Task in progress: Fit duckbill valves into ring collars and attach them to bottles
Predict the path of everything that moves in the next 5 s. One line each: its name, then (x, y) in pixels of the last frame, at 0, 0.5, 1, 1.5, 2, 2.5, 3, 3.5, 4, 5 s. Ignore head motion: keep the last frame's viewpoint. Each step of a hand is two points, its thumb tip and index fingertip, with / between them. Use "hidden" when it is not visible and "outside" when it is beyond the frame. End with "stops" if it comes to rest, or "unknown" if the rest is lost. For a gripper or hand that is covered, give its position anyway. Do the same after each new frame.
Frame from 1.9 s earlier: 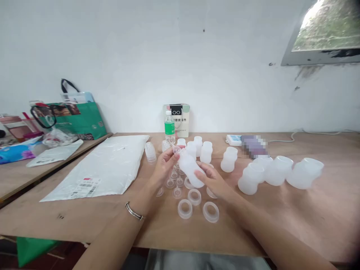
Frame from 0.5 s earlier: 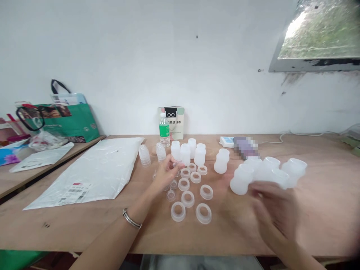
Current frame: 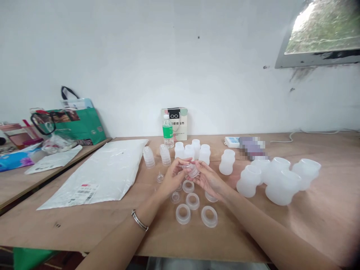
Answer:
translucent ring collar: (191, 170) (196, 164) (189, 175) (188, 174) (189, 171) (189, 174) (188, 175) (187, 173) (175, 166) (154, 172)
clear duckbill valve: (186, 168) (188, 169) (186, 174) (186, 173) (189, 171) (189, 174) (188, 175) (187, 173) (176, 166) (154, 171)
left hand: (189, 168)/(187, 166) (191, 171)/(189, 165) (187, 170)/(184, 172) (187, 168)/(182, 164) (193, 178)/(192, 164) (196, 182)/(191, 168) (196, 181)/(190, 172) (193, 177)/(187, 169) (179, 171)/(180, 161) (157, 169)/(154, 167)
right hand: (195, 163)/(194, 165) (201, 160)/(197, 162) (192, 169)/(188, 170) (192, 170)/(186, 172) (193, 170)/(190, 168) (191, 176)/(192, 174) (191, 179)/(195, 178) (193, 175)/(195, 175) (196, 166)/(195, 164) (189, 190)/(190, 191)

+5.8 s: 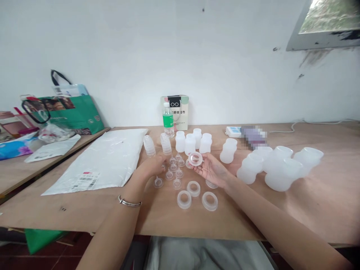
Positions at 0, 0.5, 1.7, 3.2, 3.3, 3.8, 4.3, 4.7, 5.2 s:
translucent ring collar: (195, 158) (191, 160) (190, 157) (189, 163) (189, 160) (172, 157) (142, 169) stops
translucent ring collar: (190, 164) (190, 164) (190, 164) (190, 164) (190, 164) (190, 164) (190, 164) (190, 164) (193, 155)
clear duckbill valve: (163, 167) (182, 150) (188, 157) (189, 163) (189, 161) (173, 157) (142, 168) stops
clear duckbill valve: (158, 181) (158, 181) (158, 181) (158, 181) (158, 181) (158, 181) (158, 181) (158, 183) (168, 155)
left hand: (162, 169)/(168, 164) (181, 150)/(182, 148) (191, 164)/(191, 159) (194, 167)/(191, 157) (193, 165)/(191, 155) (174, 162)/(175, 153) (146, 170)/(143, 165) (170, 180)/(164, 173) (166, 160)/(174, 151)
right hand: (199, 155)/(191, 155) (195, 155)/(189, 156) (193, 162)/(193, 156) (193, 162)/(195, 163) (194, 160)/(196, 162) (193, 158)/(192, 155) (195, 156)/(193, 155) (193, 168)/(191, 165) (198, 152)/(195, 154)

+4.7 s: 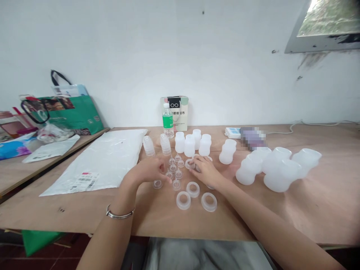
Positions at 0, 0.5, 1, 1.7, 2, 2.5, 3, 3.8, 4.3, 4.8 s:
translucent ring collar: (190, 164) (192, 155) (190, 161) (190, 159) (190, 159) (190, 165) (190, 165) (182, 161) (150, 174) (149, 175)
clear duckbill valve: (158, 183) (167, 155) (180, 158) (188, 159) (190, 160) (190, 165) (190, 165) (184, 160) (150, 173) (149, 174)
left hand: (170, 181)/(164, 174) (166, 160)/(174, 151) (184, 160)/(188, 156) (189, 167)/(192, 161) (190, 167)/(192, 158) (194, 171)/(193, 159) (196, 173)/(193, 159) (185, 168)/(187, 156) (151, 177)/(156, 168) (162, 174)/(164, 166)
right hand: (192, 169)/(191, 165) (198, 153)/(195, 154) (195, 157)/(190, 156) (193, 160)/(192, 157) (191, 165)/(190, 158) (191, 167)/(192, 164) (190, 168)/(192, 165) (193, 160)/(193, 160) (194, 158)/(193, 155) (191, 179)/(192, 175)

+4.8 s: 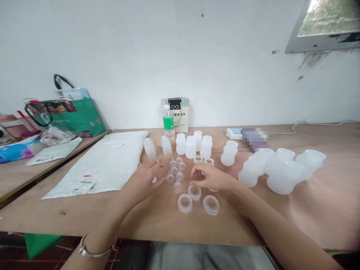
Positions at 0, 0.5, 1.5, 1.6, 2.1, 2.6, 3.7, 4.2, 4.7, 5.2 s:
translucent ring collar: (195, 192) (192, 176) (190, 163) (190, 164) (189, 164) (187, 167) (174, 167) (163, 176) (163, 178) (163, 180)
translucent ring collar: (212, 186) (212, 186) (212, 186) (212, 186) (212, 186) (212, 186) (212, 186) (212, 186) (213, 183) (190, 163)
clear duckbill valve: (170, 178) (171, 166) (186, 163) (188, 163) (189, 164) (188, 167) (176, 165) (163, 175) (163, 176) (163, 178)
left hand: (163, 177)/(165, 168) (171, 165)/(177, 161) (190, 173)/(192, 163) (190, 174)/(192, 163) (192, 173)/(191, 155) (192, 172)/(188, 163) (177, 174)/(183, 166) (164, 180)/(168, 174) (178, 189)/(182, 181) (176, 186)/(180, 187)
right hand: (193, 182)/(194, 177) (194, 183)/(189, 172) (196, 160)/(191, 159) (197, 160)/(191, 159) (193, 167)/(193, 165) (191, 167)/(194, 170) (193, 163)/(192, 164) (197, 167)/(202, 172) (213, 189)/(213, 178) (195, 158)/(189, 159)

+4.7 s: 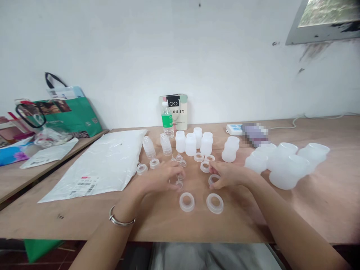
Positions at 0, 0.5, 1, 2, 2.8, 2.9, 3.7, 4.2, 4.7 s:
translucent ring collar: (215, 181) (191, 161) (191, 160) (185, 166) (185, 169) (184, 166) (183, 166) (189, 160) (195, 176)
clear duckbill valve: (179, 184) (178, 183) (180, 158) (185, 166) (186, 168) (184, 165) (185, 166) (191, 160) (195, 174)
left hand: (180, 188)/(183, 180) (177, 184)/(181, 186) (177, 161)/(179, 155) (189, 176)/(188, 162) (191, 176)/(191, 161) (191, 174)/(189, 160) (191, 173)/(188, 161) (190, 174)/(187, 151) (182, 168)/(179, 178)
right hand: (215, 187)/(214, 175) (196, 155)/(189, 157) (197, 155)/(190, 153) (192, 159)/(185, 160) (188, 167)/(189, 167) (189, 166)/(188, 167) (190, 166)/(189, 167) (198, 160)/(198, 159) (197, 172)/(194, 170)

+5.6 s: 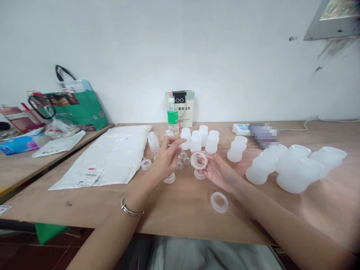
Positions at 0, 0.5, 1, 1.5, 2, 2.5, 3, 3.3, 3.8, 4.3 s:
translucent ring collar: (199, 160) (193, 160) (194, 157) (193, 165) (192, 165) (189, 166) (188, 188) stops
translucent ring collar: (219, 202) (219, 202) (219, 202) (219, 202) (219, 202) (219, 202) (219, 202) (219, 202) (217, 197) (198, 157)
clear duckbill valve: (178, 149) (190, 160) (193, 158) (193, 165) (192, 165) (190, 165) (188, 185) stops
clear duckbill valve: (179, 165) (179, 165) (179, 165) (179, 165) (179, 165) (179, 165) (179, 165) (178, 164) (177, 155) (179, 147)
left hand: (179, 150)/(187, 142) (194, 166)/(196, 160) (195, 166)/(196, 155) (199, 172)/(196, 158) (200, 173)/(195, 158) (195, 180)/(193, 153) (181, 161)/(180, 159) (179, 166)/(178, 164) (179, 158)/(176, 154) (181, 151)/(181, 137)
right hand: (203, 155)/(194, 154) (198, 157)/(192, 154) (198, 160)/(193, 155) (195, 165)/(197, 165) (195, 169)/(197, 168) (196, 163)/(196, 162) (196, 185)/(190, 184) (197, 180)/(194, 177) (219, 201)/(214, 192) (202, 151)/(197, 152)

